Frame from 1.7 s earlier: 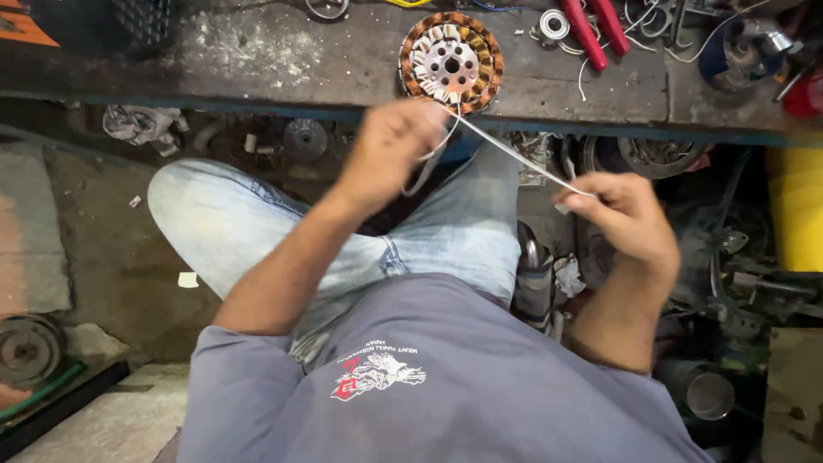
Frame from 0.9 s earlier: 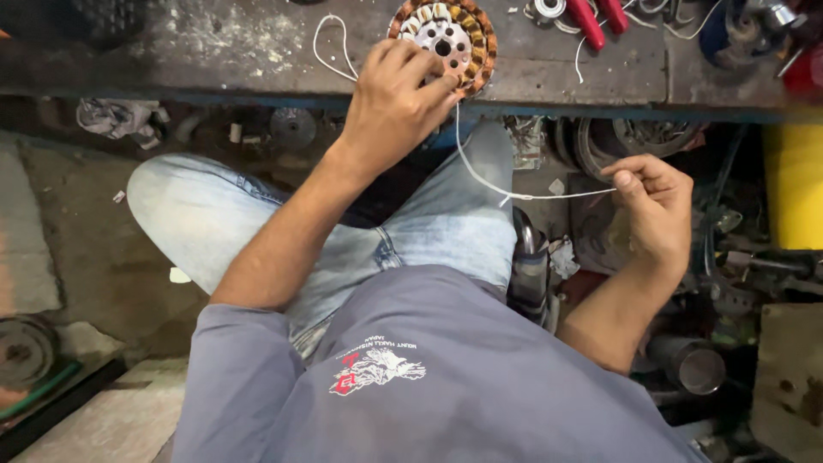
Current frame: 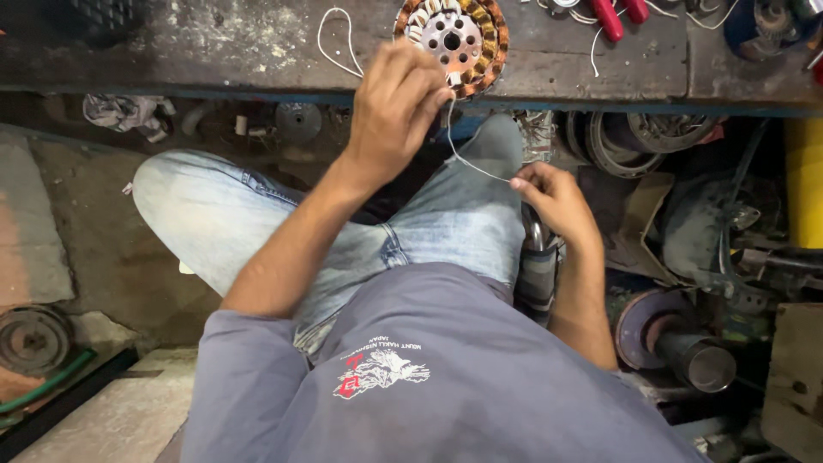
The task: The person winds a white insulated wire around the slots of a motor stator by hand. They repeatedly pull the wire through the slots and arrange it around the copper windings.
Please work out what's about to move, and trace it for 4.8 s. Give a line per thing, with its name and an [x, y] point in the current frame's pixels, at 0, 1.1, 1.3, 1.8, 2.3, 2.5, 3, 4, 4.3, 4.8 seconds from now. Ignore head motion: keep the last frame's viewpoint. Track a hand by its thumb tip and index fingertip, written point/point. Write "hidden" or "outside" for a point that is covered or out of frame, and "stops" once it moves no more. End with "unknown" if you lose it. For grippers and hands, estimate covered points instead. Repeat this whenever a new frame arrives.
white insulated wire: [454, 148] [458, 158] [463, 168] [476, 155] [462, 147] [461, 144] [462, 135] [501, 121] [471, 154] [452, 133]
left hand: [447, 93]/[437, 89] [478, 245]/[480, 234] [463, 279]/[456, 265] [467, 90]/[464, 73] [458, 107]/[454, 76] [466, 118]/[463, 91] [458, 157]/[453, 162] [448, 163]/[440, 58] [512, 204]/[490, 197] [395, 110]/[380, 118]
right hand: [515, 184]/[519, 186] [446, 205]/[449, 207] [450, 215]/[446, 208] [489, 203]/[487, 212] [484, 158]/[481, 187] [485, 165]/[478, 191] [520, 166]/[524, 155] [594, 175]/[583, 191] [545, 197]/[546, 205] [610, 183]/[608, 164]

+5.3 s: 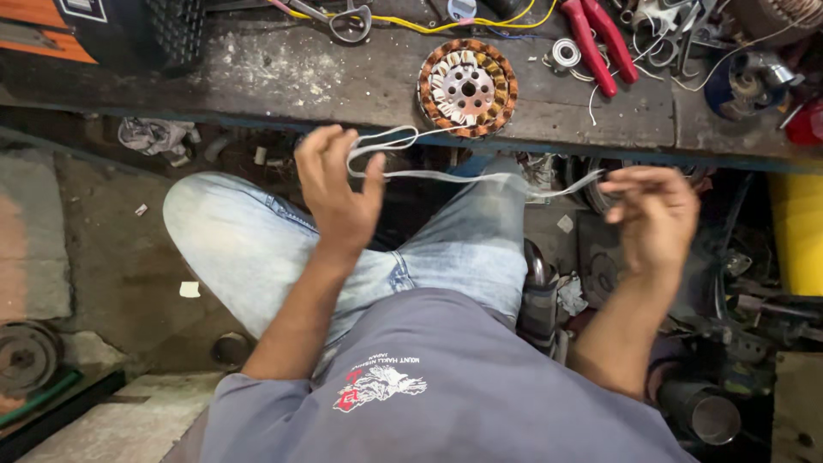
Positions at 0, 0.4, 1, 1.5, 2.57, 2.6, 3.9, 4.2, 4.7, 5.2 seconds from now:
white insulated wire: [431, 175] [441, 184] [432, 190] [467, 200] [558, 217] [558, 216] [542, 126] [547, 116] [553, 123] [545, 121]
round motor stator with copper windings: [468, 89] [468, 89] [468, 89] [468, 89] [483, 94] stops
left hand: [384, 158]/[360, 142] [481, 222]/[473, 214] [510, 234]/[495, 229] [496, 249]/[487, 229] [493, 151]/[489, 120] [494, 152]/[490, 118] [491, 154]/[483, 121] [489, 153]/[495, 117] [491, 151]/[485, 118] [491, 150]/[483, 117]
right hand: [628, 188]/[634, 179] [512, 218]/[503, 205] [523, 187]/[526, 177] [524, 175]/[534, 164] [514, 136]/[515, 125] [515, 135]/[515, 124] [495, 96]/[492, 85] [505, 87]/[500, 80] [515, 85]/[511, 77] [506, 89]/[502, 78]

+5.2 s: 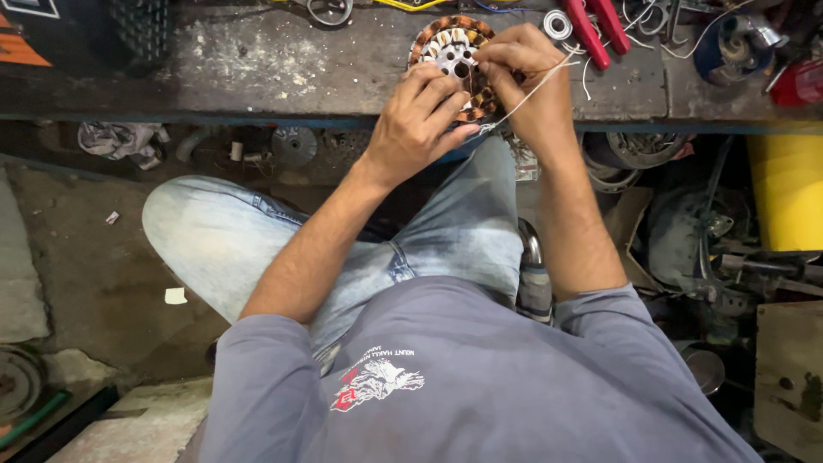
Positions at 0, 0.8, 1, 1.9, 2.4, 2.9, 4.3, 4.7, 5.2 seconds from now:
white insulated wire: [527, 96] [526, 99] [525, 96] [510, 97] [455, 130] [445, 143] [479, 225] [479, 219] [468, 197]
left hand: [474, 130]/[463, 96] [474, 131]/[464, 96] [474, 132]/[464, 98] [474, 125]/[473, 114] [480, 204]/[476, 200] [472, 221]/[468, 215] [477, 245]/[472, 253] [473, 244]/[471, 248] [461, 227]/[456, 230]
right hand: [485, 64]/[480, 52] [483, 67]/[479, 61] [481, 71]/[476, 65] [484, 92]/[479, 80] [490, 116]/[498, 101] [482, 139]/[477, 132] [491, 181]/[505, 154] [512, 181]/[504, 182] [495, 254]/[487, 264]

